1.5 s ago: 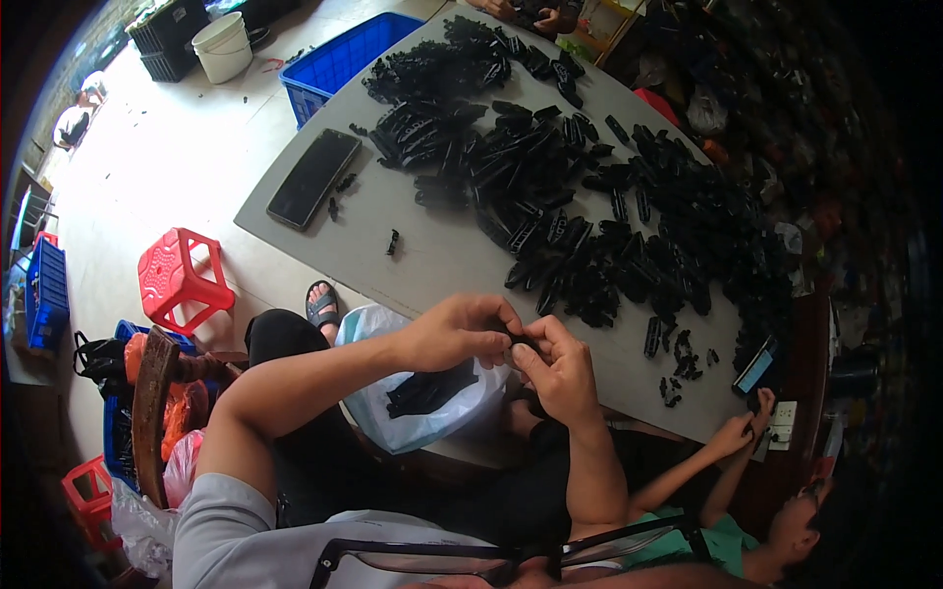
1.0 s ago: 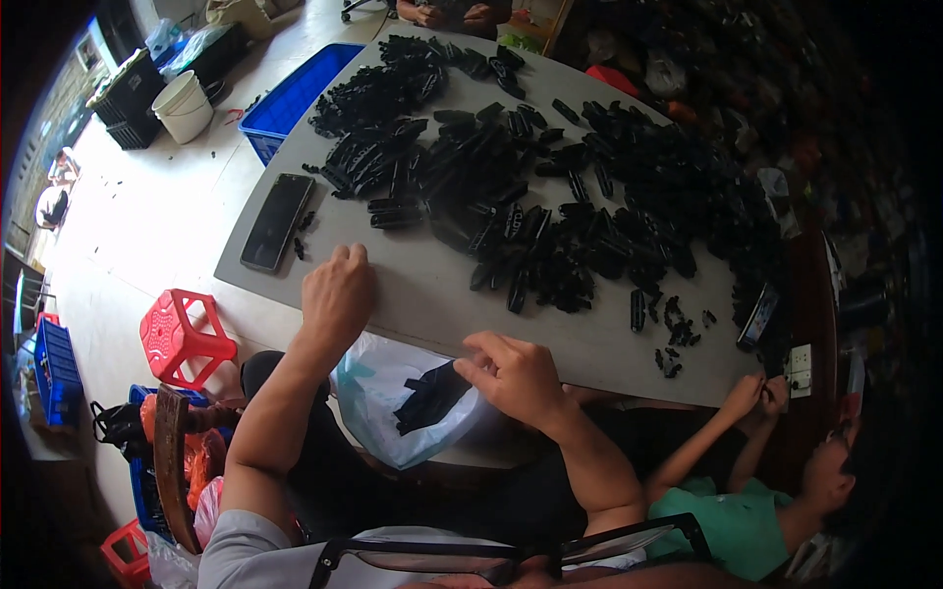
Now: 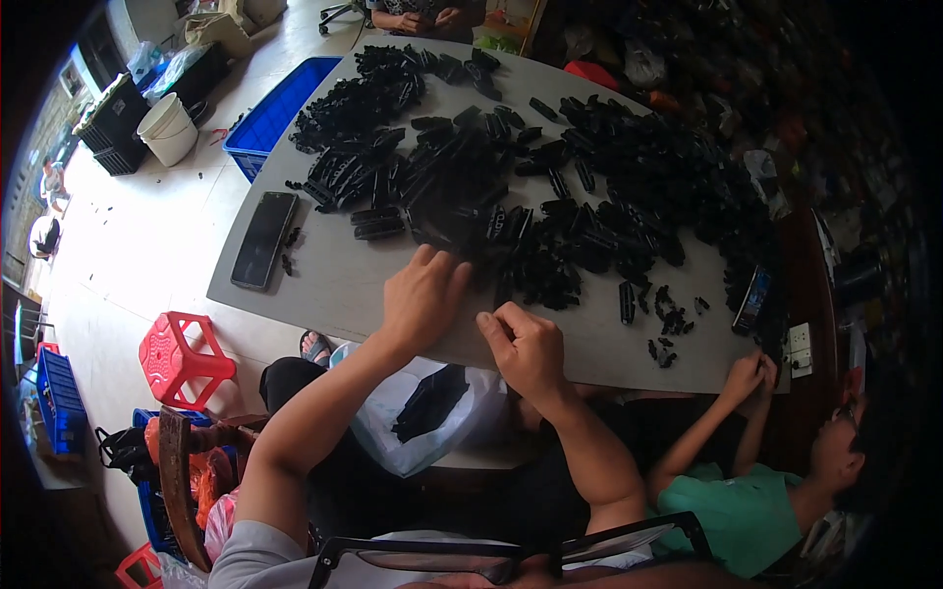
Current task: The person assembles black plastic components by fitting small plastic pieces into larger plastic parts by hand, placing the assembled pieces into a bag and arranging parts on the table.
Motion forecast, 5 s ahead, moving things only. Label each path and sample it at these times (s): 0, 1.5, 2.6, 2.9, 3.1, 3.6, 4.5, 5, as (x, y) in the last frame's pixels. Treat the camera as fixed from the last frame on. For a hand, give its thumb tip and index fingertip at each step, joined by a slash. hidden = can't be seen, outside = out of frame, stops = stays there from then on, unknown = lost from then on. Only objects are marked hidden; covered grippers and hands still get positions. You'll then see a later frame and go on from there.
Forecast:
black oblong plastic shell: hidden (457, 331) (444, 360) hidden hidden hidden hidden hidden
black oblong plastic shell: hidden hidden hidden hidden hidden (430, 279) (465, 314) (477, 325)
small black plastic insert: hidden hidden hidden hidden hidden hidden (523, 298) (505, 323)
left hand: (468, 275)/(455, 271) (467, 349)/(476, 326) (448, 317)/(445, 295) (428, 259)/(436, 229) (428, 271)/(438, 246) (420, 298)/(432, 275) (456, 326)/(461, 306) (463, 338)/(474, 312)
right hand: (484, 318)/(496, 329) (488, 338)/(491, 324) (453, 369)/(461, 350) (499, 333)/(508, 310) (540, 302)/(549, 282) (540, 297)/(541, 279) (533, 286)/(523, 292) (508, 325)/(505, 321)

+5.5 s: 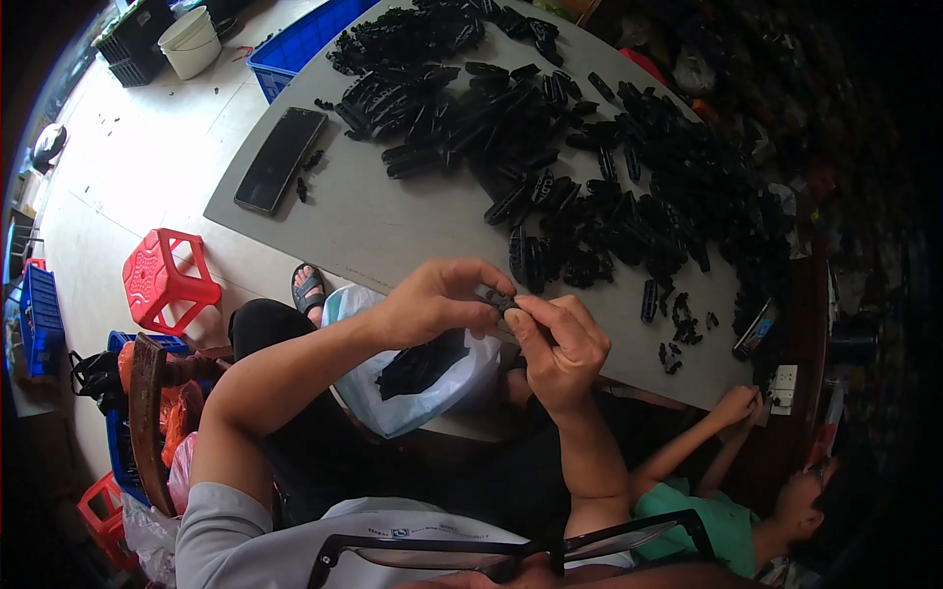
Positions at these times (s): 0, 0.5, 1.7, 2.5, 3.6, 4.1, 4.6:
black oblong plastic shell: (519, 255) (519, 255) (509, 268) (513, 278) (493, 305) (502, 308) (475, 353)
left hand: (492, 315)/(510, 294) (486, 302)/(495, 295) (477, 276)/(494, 257) (487, 303)/(492, 280) (495, 327)/(512, 298) (490, 313)/(507, 302) (484, 291)/(504, 264)
right hand: (515, 311)/(523, 300) (501, 311)/(509, 296) (573, 294)/(579, 291) (580, 278)/(577, 279) (512, 318)/(515, 301) (504, 320)/(509, 302) (469, 357)/(482, 343)

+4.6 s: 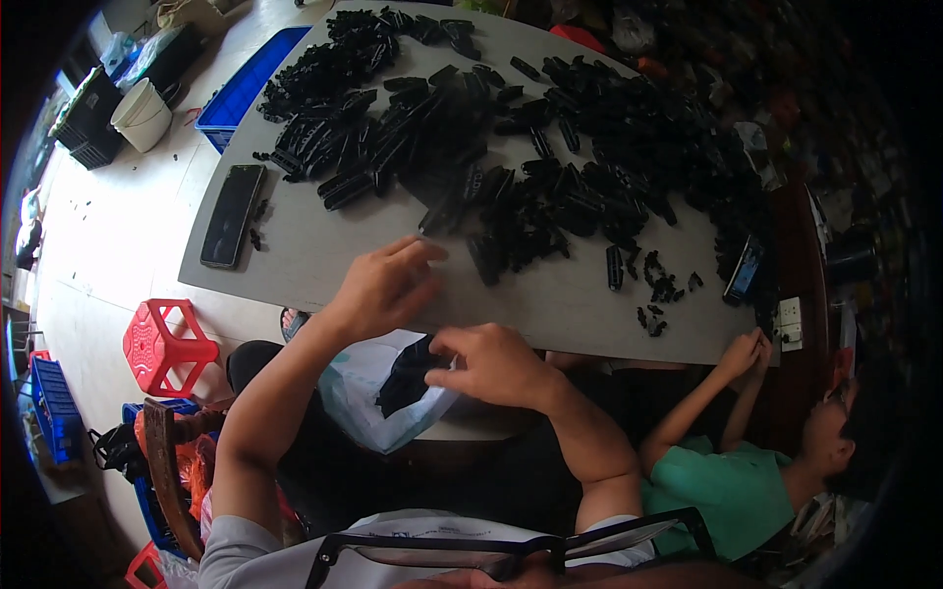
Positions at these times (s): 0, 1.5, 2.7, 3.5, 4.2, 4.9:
black oblong plastic shell: (483, 259) (443, 290) (466, 306) hidden hidden hidden
black oblong plastic shell: hidden (434, 213) (434, 213) (451, 215) (422, 260) (432, 299)
small black plastic insert: hidden hidden hidden hidden (490, 264) (455, 302)
left hand: (436, 296)/(450, 266) (440, 303)/(444, 283) (447, 300)/(459, 298) (434, 238)/(438, 218) (413, 259)/(424, 246) (441, 313)/(459, 292)
right hand: (437, 362)/(448, 346) (515, 284)/(519, 279) (471, 310)/(475, 290) (473, 285)/(492, 273) (495, 269)/(501, 264) (463, 314)/(462, 313)

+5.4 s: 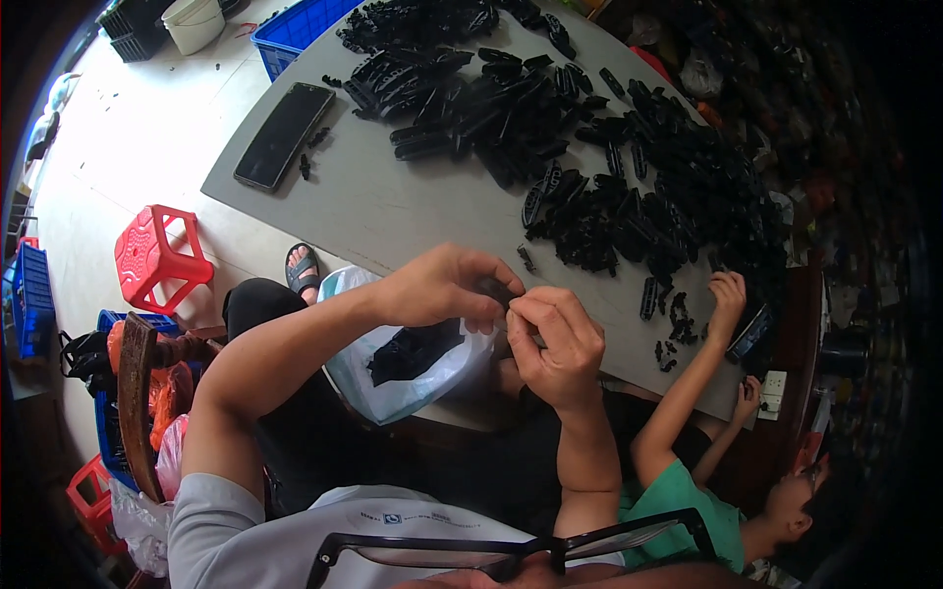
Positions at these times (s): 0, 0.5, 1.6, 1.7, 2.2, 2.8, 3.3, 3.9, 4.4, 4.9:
bunch of black plastic shells: hidden (508, 154) (569, 197) (565, 204) (535, 205) (482, 184) (476, 181) (467, 186) stops
black oblong plastic shell: hidden hidden hidden hidden hidden hidden (517, 229) (495, 245) (498, 284) (500, 291)
small black plastic insert: hidden hidden hidden hidden hidden hidden hidden (548, 262) (531, 296) hidden
left hand: (497, 314)/(516, 298) (496, 294)/(508, 288) (545, 207)/(562, 180) (566, 198)/(582, 175) (527, 204)/(528, 195) (500, 247)/(500, 226) (491, 251)/(505, 219) (478, 253)/(493, 231) (484, 298)/(505, 271) (494, 308)/(515, 285)
right hand: (517, 308)/(517, 305) (506, 307)/(514, 294) (503, 238)/(571, 204) (506, 230)/(564, 200) (520, 234)/(546, 211) (528, 256)/(548, 238) (518, 270)/(524, 256) (554, 271)/(554, 261) (523, 305)/(537, 288) (511, 303)/(521, 286)

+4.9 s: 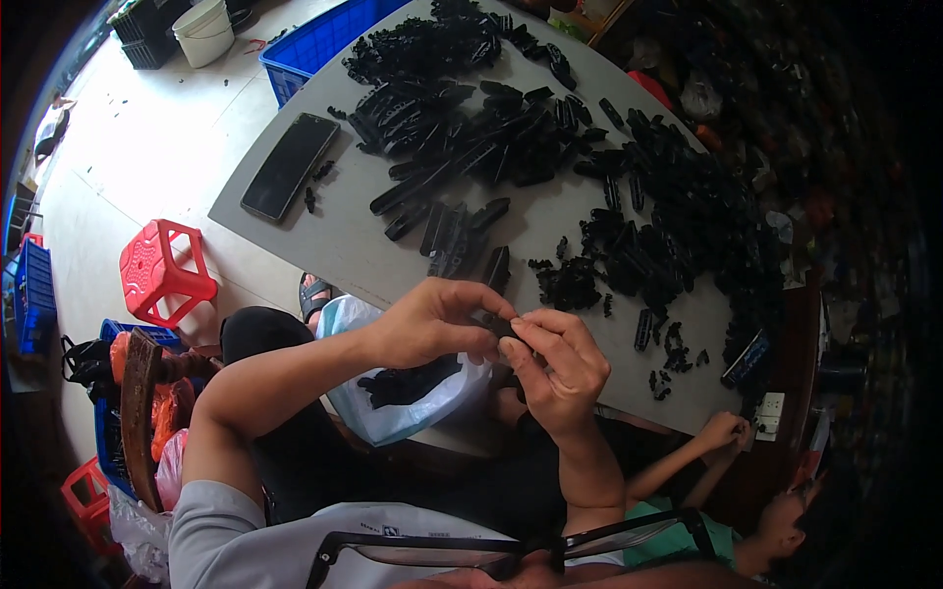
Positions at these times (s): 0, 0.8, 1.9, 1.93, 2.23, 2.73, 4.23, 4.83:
black oblong plastic shell: (497, 327) (431, 368) hidden hidden hidden hidden hidden hidden
black oblong plastic shell: hidden hidden (489, 287) (490, 291) (497, 311) (500, 322) hidden hidden
black oblong plastic shell: hidden hidden hidden hidden hidden hidden (431, 266) (463, 296)
small black plastic insert: hidden hidden (542, 290) (548, 292) (530, 307) hidden hidden hidden
left hand: (491, 344)/(512, 321) (451, 311)/(454, 276) (468, 291)/(479, 266) (470, 295)/(481, 272) (478, 320)/(495, 294) (487, 332)/(504, 309) (427, 275)/(416, 257) (473, 320)/(486, 289)
right hand: (507, 339)/(516, 323) (451, 371)/(465, 347) (538, 298)/(537, 291) (547, 299)/(546, 290) (534, 319)/(540, 302) (513, 327)/(522, 310) (531, 295)/(540, 291) (523, 302)/(526, 297)

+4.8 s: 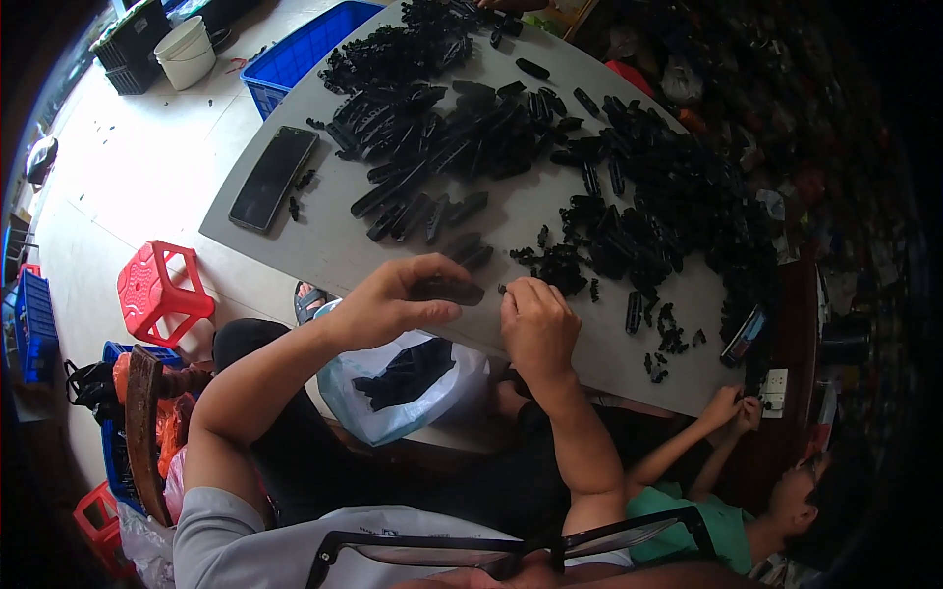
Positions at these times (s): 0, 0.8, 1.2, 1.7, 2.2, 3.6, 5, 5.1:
black oblong plastic shell: (446, 290) (469, 317) (468, 324) (462, 320) (475, 317) (442, 365) hidden hidden
black oblong plastic shell: (474, 259) (474, 259) (474, 259) (474, 259) (474, 259) (474, 259) (485, 289) (487, 292)
small black plastic insert: (502, 289) (492, 323) hidden hidden hidden hidden hidden hidden
left hand: (457, 313)/(470, 281) (467, 339)/(483, 315) (471, 349)/(489, 324) (467, 340)/(481, 315) (470, 333)/(484, 307) (448, 297)/(448, 268) (462, 264)/(488, 275) (464, 265)/(490, 278)
right hand: (510, 294)/(512, 288) (487, 339)/(491, 335) (484, 339)/(485, 334) (488, 336)/(476, 319) (488, 319)/(490, 316) (436, 374)/(444, 353) (544, 293)/(533, 289) (548, 296)/(536, 289)

